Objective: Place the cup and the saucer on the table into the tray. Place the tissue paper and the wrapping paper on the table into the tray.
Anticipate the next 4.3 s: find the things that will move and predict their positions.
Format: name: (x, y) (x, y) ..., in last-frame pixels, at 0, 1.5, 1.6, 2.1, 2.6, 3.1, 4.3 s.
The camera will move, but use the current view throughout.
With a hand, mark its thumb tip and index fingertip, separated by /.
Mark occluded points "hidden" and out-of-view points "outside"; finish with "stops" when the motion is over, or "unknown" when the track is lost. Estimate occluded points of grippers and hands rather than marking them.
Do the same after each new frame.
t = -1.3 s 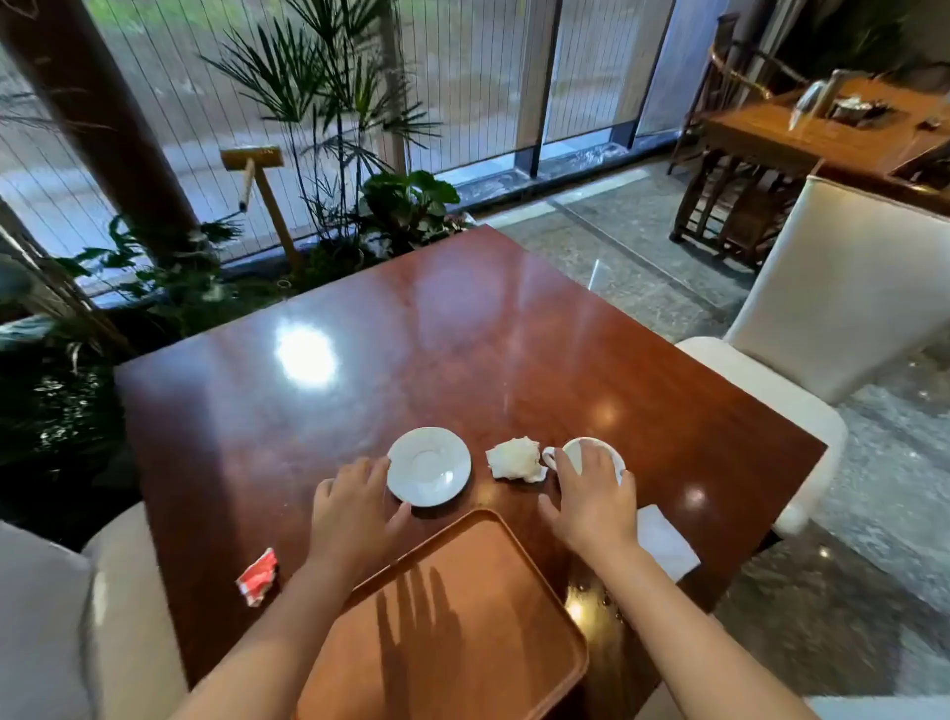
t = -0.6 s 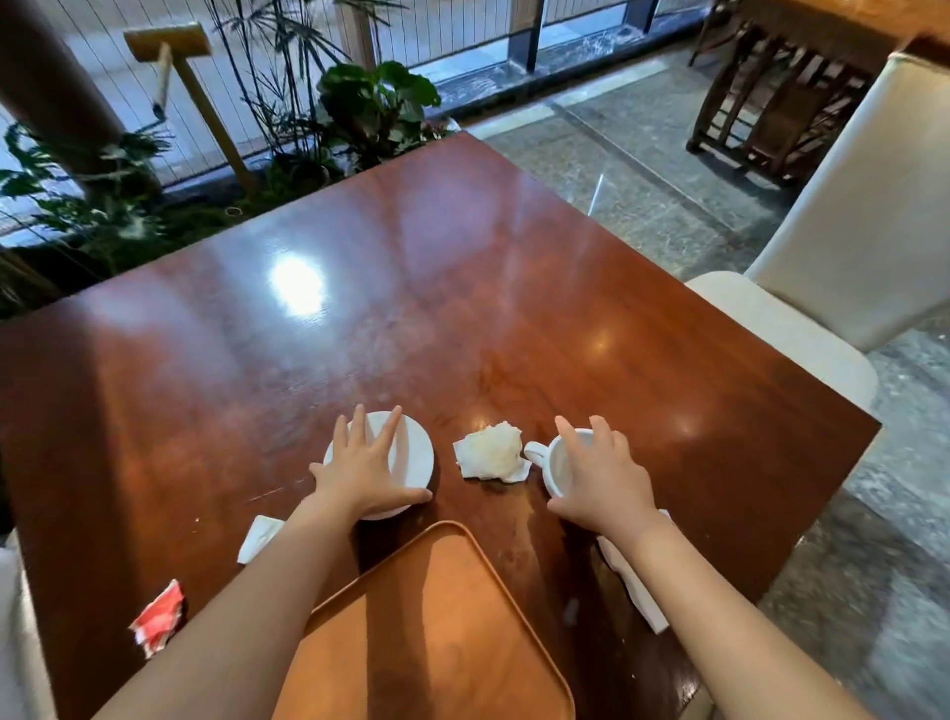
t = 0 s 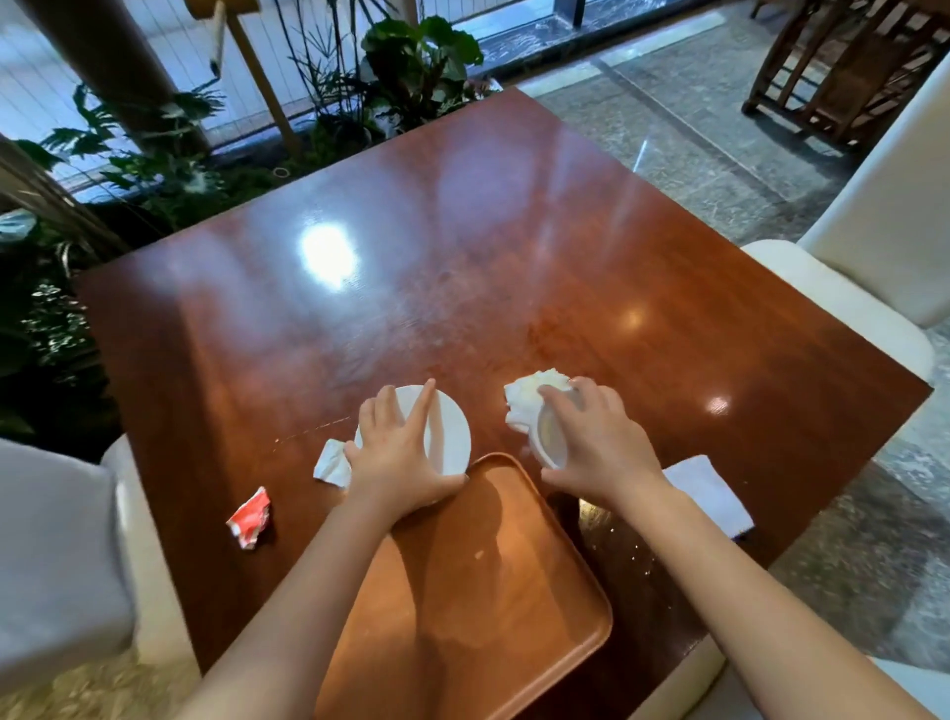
white saucer: (416, 441) (372, 583) stops
white cup: (561, 430) (487, 493) (492, 492) stops
crumpled stained tissue: (533, 393) (533, 393) (533, 393) (554, 396) (555, 396) (498, 592) (446, 671)
folded white napkin: (708, 497) (708, 497) (708, 497) (682, 499) (676, 501) (559, 581) (538, 580)
left hand: (466, 482)/(428, 384) (436, 550)/(394, 490) (451, 514)/(429, 479) (530, 410)/(561, 377) (536, 407)/(556, 382) (502, 625)/(506, 570) (317, 616)/(315, 565)
right hand: (541, 470)/(535, 392) (489, 505)/(489, 462) (530, 502)/(537, 482) (707, 580)/(678, 514) (688, 539)/(678, 516) (577, 617)/(558, 572) (405, 563)/(388, 535)

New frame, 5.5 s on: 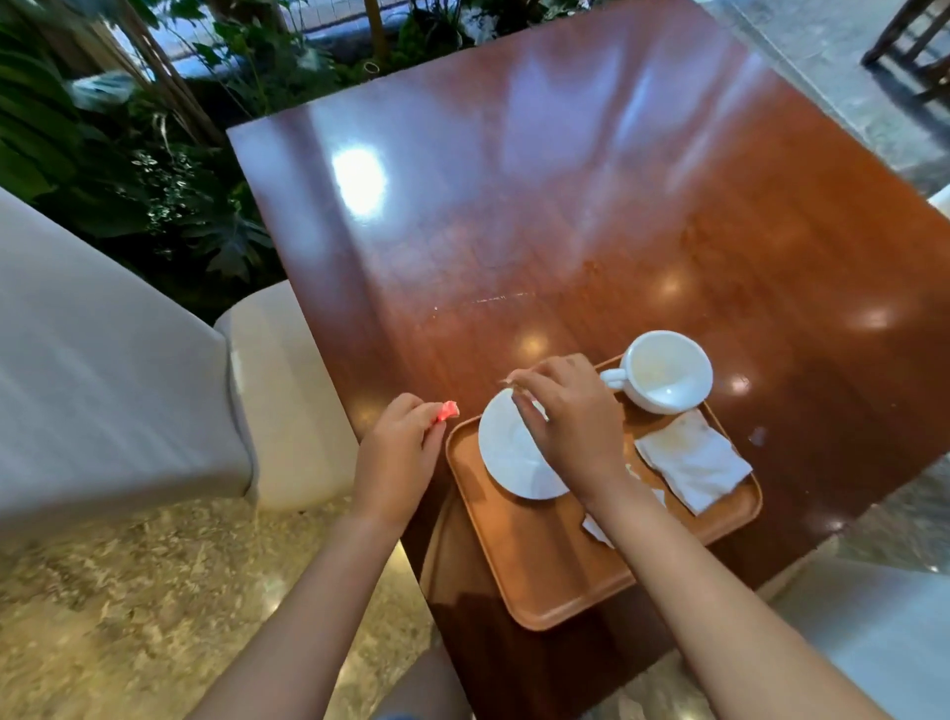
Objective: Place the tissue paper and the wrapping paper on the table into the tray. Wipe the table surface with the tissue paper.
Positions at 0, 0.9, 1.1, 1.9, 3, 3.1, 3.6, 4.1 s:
folded white napkin: (693, 460) (693, 460) (693, 460) (693, 460) (619, 428) (627, 433) (822, 457) (810, 456)
red wrapper: (445, 411) (535, 565) (539, 579) (492, 532) stops
small white wrapper: (512, 383) (560, 545) (562, 549) (491, 476) stops
left hand: (444, 419)/(445, 411) (528, 568)/(523, 549) (531, 574)/(524, 541) (547, 581)/(546, 573) (657, 589)/(656, 528) stops
right hand: (523, 388)/(520, 381) (574, 573)/(569, 570) (583, 579)/(572, 561) (637, 548)/(636, 553) (631, 461)/(618, 445) (639, 457)/(628, 448) (854, 480)/(840, 454) (804, 487)/(794, 439)

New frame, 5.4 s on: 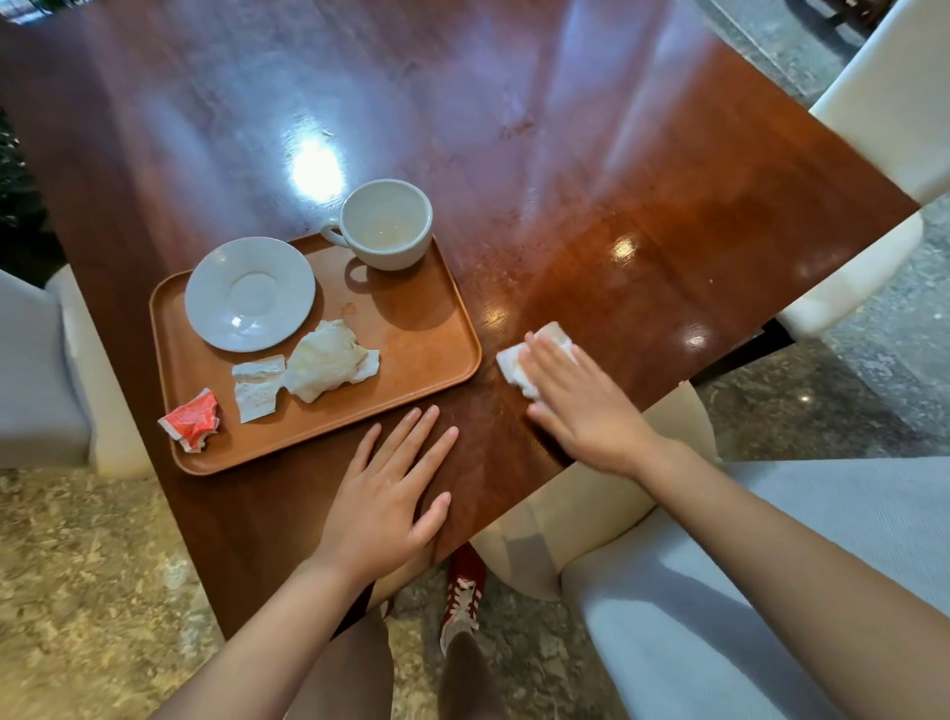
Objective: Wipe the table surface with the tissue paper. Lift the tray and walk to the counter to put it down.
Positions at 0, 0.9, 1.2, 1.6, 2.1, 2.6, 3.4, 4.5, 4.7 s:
folded white napkin: (534, 359) (525, 434) (514, 469) (517, 526) (425, 319) (398, 315) (415, 319) stops
orange-brown tray: (312, 346) (312, 346) (312, 346) (312, 346) (312, 346) (312, 346) (312, 346) (312, 334) (296, 335)
left hand: (445, 488)/(451, 425) (446, 487)/(449, 423) (445, 487)/(449, 424) (444, 487)/(448, 423) (412, 513)/(417, 447) (411, 514)/(416, 449) (187, 408)/(184, 369) (163, 377)/(157, 356) (147, 380)/(138, 359)
right hand: (527, 403)/(525, 348) (539, 461)/(527, 428) (542, 489)/(511, 461) (546, 531)/(517, 515) (437, 349)/(423, 319) (409, 339)/(404, 318) (446, 296)/(451, 287) (459, 282)/(452, 277) (450, 280)/(437, 272)

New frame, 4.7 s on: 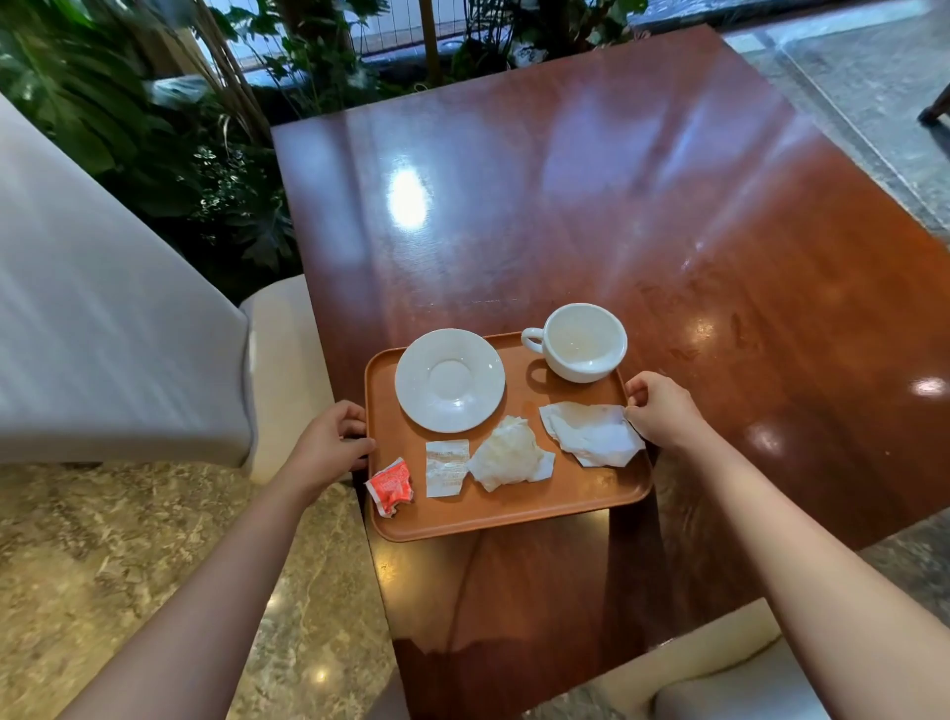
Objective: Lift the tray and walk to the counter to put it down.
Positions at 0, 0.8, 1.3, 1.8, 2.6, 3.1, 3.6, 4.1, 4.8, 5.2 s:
orange-brown tray: (505, 434) (344, 541) outside outside outside outside outside outside outside outside
left hand: (371, 442)/(373, 425) (117, 649)/(106, 636) outside outside outside unknown
right hand: (634, 405)/(622, 395) (503, 443)/(490, 429) (157, 597)/(117, 614) outside outside outside outside outside outside outside

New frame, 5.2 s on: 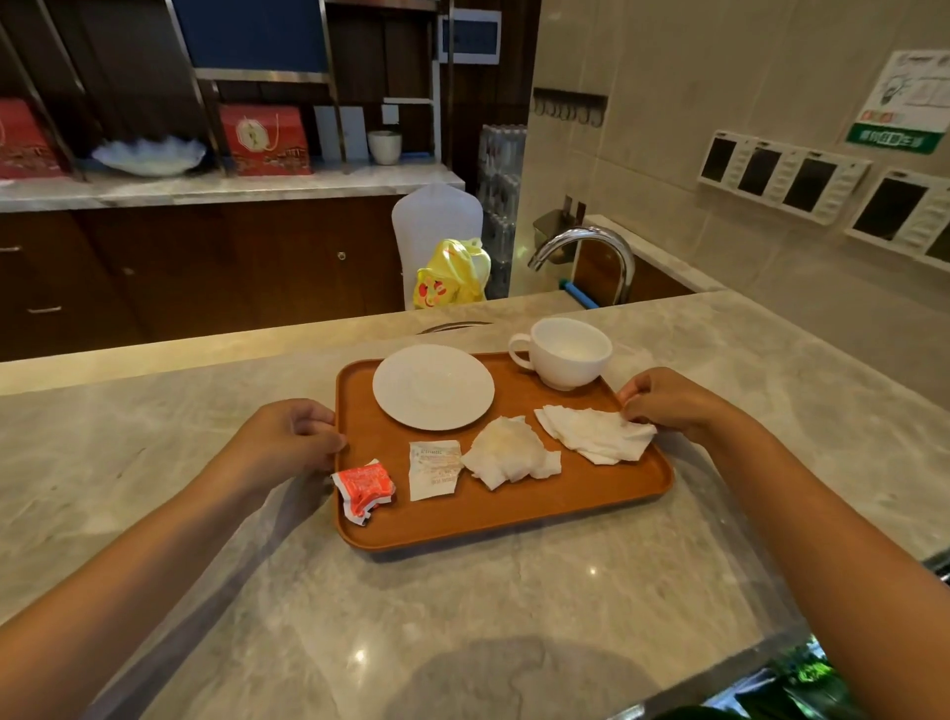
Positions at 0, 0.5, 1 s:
left hand: (349, 431)/(343, 421) (357, 453)/(354, 447) (364, 458)/(357, 455)

